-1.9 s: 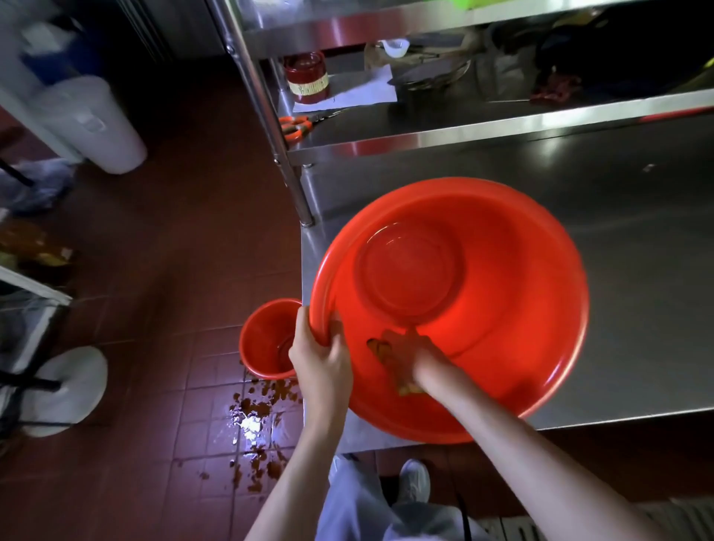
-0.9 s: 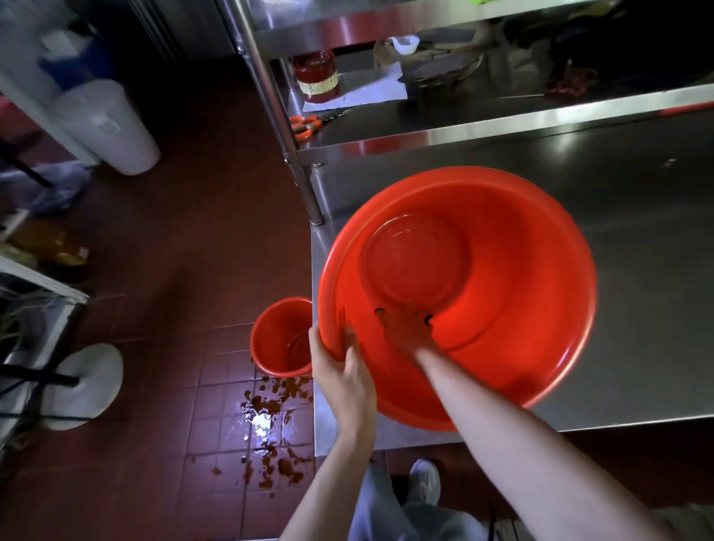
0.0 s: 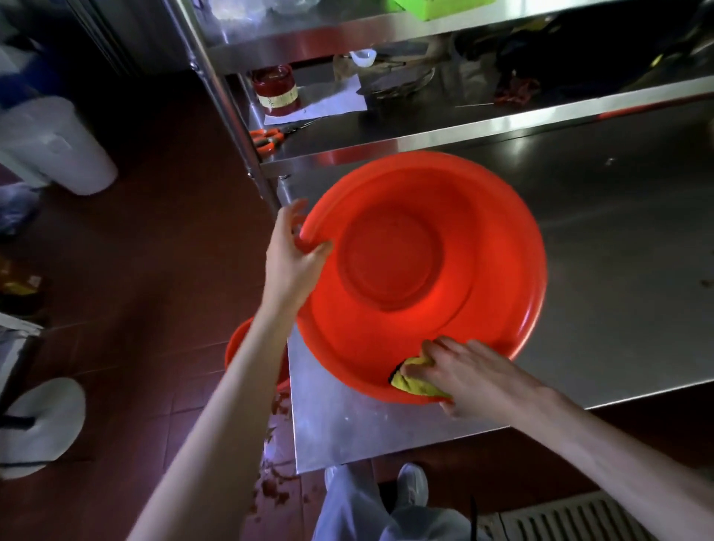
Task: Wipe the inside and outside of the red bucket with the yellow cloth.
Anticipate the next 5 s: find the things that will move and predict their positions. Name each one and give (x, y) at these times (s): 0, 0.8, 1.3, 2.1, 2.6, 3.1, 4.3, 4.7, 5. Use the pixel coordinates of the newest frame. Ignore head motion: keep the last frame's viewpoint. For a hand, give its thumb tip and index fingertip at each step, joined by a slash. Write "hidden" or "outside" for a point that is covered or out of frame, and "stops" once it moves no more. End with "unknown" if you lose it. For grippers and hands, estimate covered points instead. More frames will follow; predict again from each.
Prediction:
large red plastic bucket: (419, 278) (417, 272) (397, 267) (381, 299) (393, 287) (410, 283) (410, 293) (404, 285) (409, 287)
yellow cloth with black trim: (418, 378) (374, 317) (367, 320) (339, 384) (358, 377) (390, 380) (384, 242) (398, 239) (364, 249)
left hand: (326, 247)/(312, 210) (309, 272)/(318, 259) (293, 277)/(295, 265) (284, 314)/(278, 313) (301, 308)/(290, 265) (319, 230)/(324, 169) (332, 221)/(345, 172) (321, 218)/(332, 165) (325, 218)/(333, 171)
right hand: (446, 402)/(405, 369) (370, 318)/(358, 312) (353, 321)/(362, 326) (331, 400)/(337, 374) (359, 411)/(346, 364) (386, 411)/(373, 366) (364, 247)/(360, 237) (391, 253)/(386, 236) (351, 269)/(347, 256)

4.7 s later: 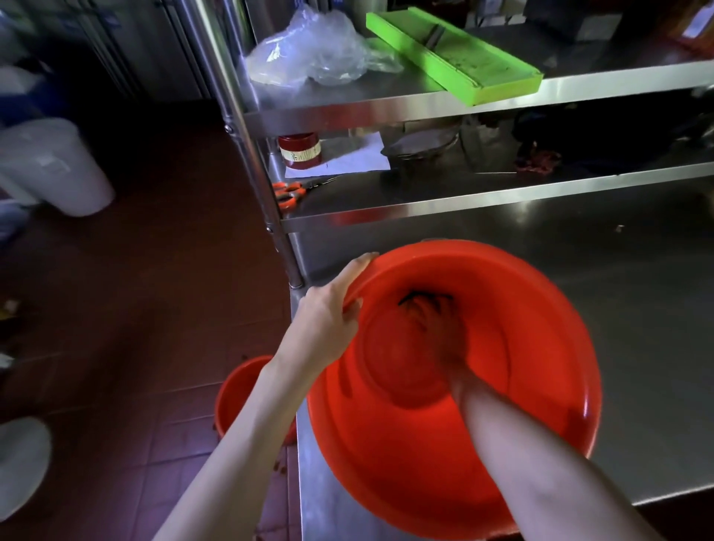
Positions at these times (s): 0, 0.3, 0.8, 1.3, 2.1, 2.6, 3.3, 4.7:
large red plastic bucket: (454, 387) (462, 392) (504, 420) (483, 404) (477, 395) (482, 410) (475, 395) (469, 393)
yellow cloth with black trim: (424, 307) (387, 316) (434, 315) (458, 334) (474, 342) (394, 354) (422, 343) (417, 317)
left hand: (360, 300)/(376, 248) (365, 302)/(378, 254) (396, 320)/(416, 264) (378, 313)/(394, 255) (378, 304)/(392, 248) (384, 303)/(410, 249) (371, 303)/(395, 246) (368, 302)/(380, 251)
right hand: (416, 321)/(410, 302) (374, 337)/(367, 321) (421, 334)/(423, 321) (443, 348)/(444, 326) (459, 355)/(460, 331) (406, 371)/(407, 367) (415, 372)/(410, 363) (409, 334)/(409, 327)

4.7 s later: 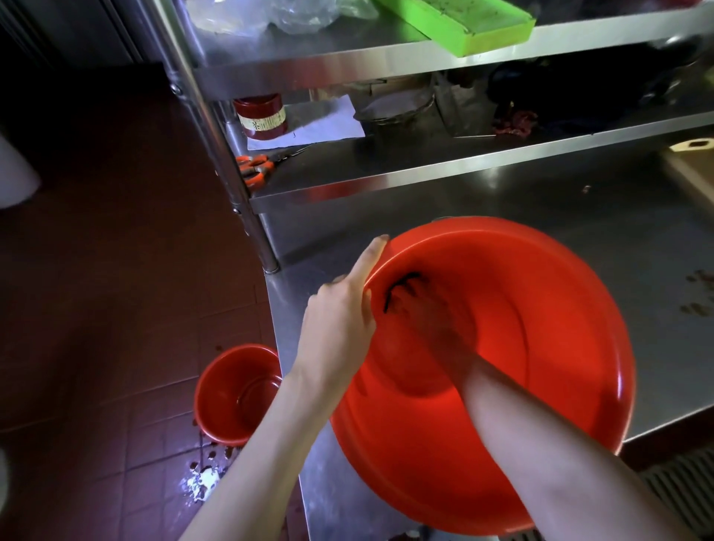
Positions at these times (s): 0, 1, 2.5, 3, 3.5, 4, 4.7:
large red plastic bucket: (482, 374) (472, 369) (488, 383) (477, 367) (473, 380) (410, 313) (418, 319)
yellow cloth with black trim: (405, 293) (439, 392) (400, 363) (438, 354) (418, 328) (497, 335) (498, 400)
left hand: (364, 286)/(375, 228) (347, 297)/(347, 238) (372, 292)/(385, 234) (359, 291)/(371, 228) (356, 290)/(366, 230) (306, 288)/(301, 234) (370, 402)/(355, 357)
right hand: (399, 312)/(397, 305) (415, 388)/(420, 379) (385, 357)/(401, 362) (432, 347)/(433, 350) (417, 326)/(415, 322) (482, 330)/(473, 290) (489, 389)/(498, 356)

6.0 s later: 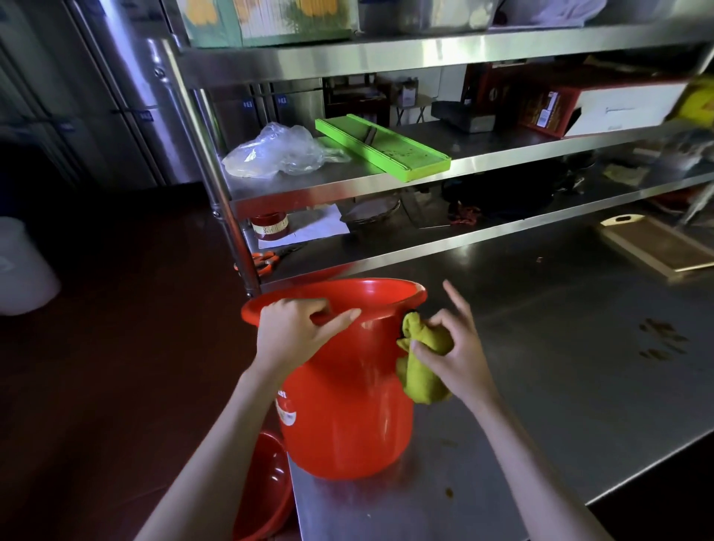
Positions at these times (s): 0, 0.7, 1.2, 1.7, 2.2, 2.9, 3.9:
large red plastic bucket: (341, 377) (334, 375) (333, 370) (336, 360) (337, 352) (342, 360) (353, 353)
yellow cloth with black trim: (423, 359) (384, 351) (370, 351) (367, 364) (371, 328) (376, 309) (393, 362)
left hand: (355, 309)/(317, 327) (361, 281)/(352, 294) (353, 276)/(349, 287) (352, 264)/(340, 279) (367, 258)/(341, 279) (370, 255)/(356, 284) (352, 271)/(325, 302)
right hand: (413, 343)/(430, 337) (365, 366)/(373, 342) (353, 366)/(353, 349) (354, 373)/(350, 359) (360, 333)/(360, 321) (355, 297)/(369, 294) (377, 373)/(371, 356)

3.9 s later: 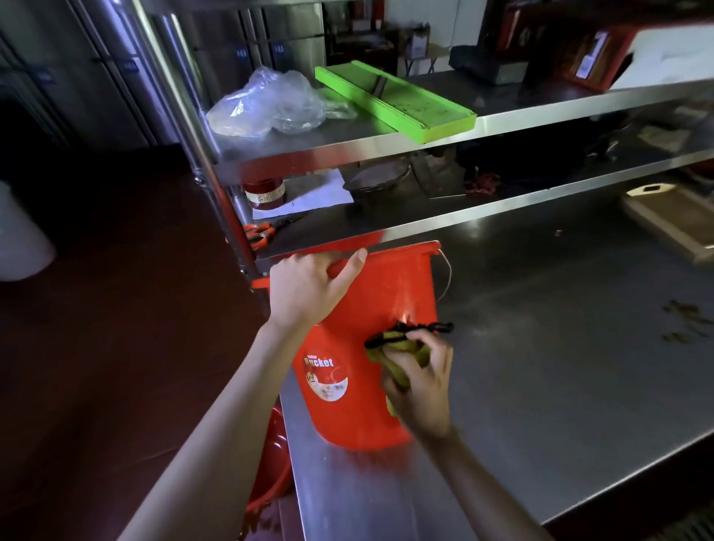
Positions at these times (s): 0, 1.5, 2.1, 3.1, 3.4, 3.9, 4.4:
large red plastic bucket: (357, 346) (386, 364) (383, 361) (378, 342) (381, 341) (396, 358) (381, 355)
yellow cloth with black trim: (403, 355) (427, 312) (414, 374) (423, 324) (431, 413) (435, 296) (416, 331)
left hand: (358, 251)/(326, 287) (402, 267)/(374, 292) (396, 260)/(357, 282) (385, 239)/(345, 273) (388, 239)/(350, 274) (391, 257)/(378, 282) (382, 253)/(350, 286)
right hand: (384, 365)/(377, 348) (413, 311)/(416, 297) (397, 385)/(389, 372) (416, 328)/(418, 312) (419, 414)/(420, 402) (424, 295)/(428, 283) (399, 342)/(394, 329)

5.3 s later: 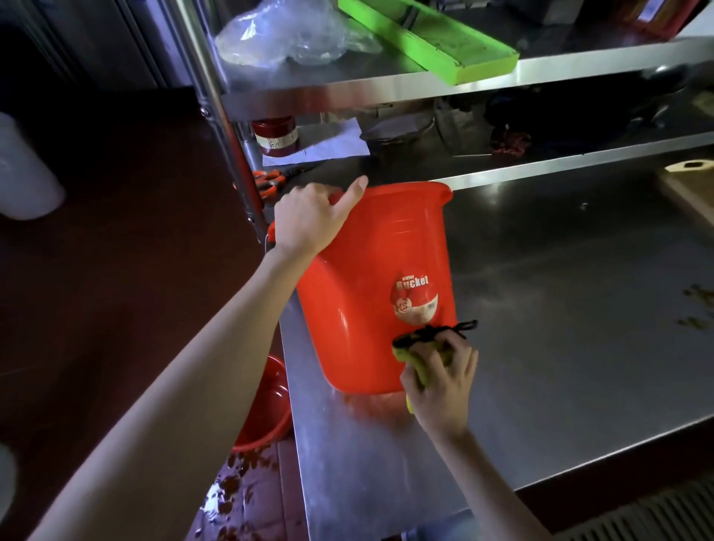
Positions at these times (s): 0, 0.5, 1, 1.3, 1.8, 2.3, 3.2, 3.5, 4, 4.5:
large red plastic bucket: (369, 286) (402, 342) (383, 341) (366, 338) (374, 339) (384, 331) (383, 358) (392, 354) (395, 347) (390, 322)
yellow cloth with black trim: (424, 354) (440, 263) (443, 273) (423, 350) (423, 367) (433, 353) (448, 309) (445, 304) (442, 292) (432, 374)
left hand: (362, 179)/(322, 218) (389, 237)/(363, 253) (394, 236)/(352, 258) (404, 233)/(337, 253) (407, 234)/(350, 257) (418, 225)/(357, 247) (382, 259)/(352, 267) (389, 255)/(353, 265) (406, 241)/(349, 271) (401, 214)/(347, 246)
right hand: (411, 360)/(405, 347) (425, 253)/(428, 244) (432, 261)/(435, 253) (409, 351)/(405, 338) (409, 369)/(409, 355) (424, 355)/(423, 340) (440, 294)/(450, 289) (429, 300)/(434, 294) (431, 285)/(439, 273) (421, 374)/(413, 363)

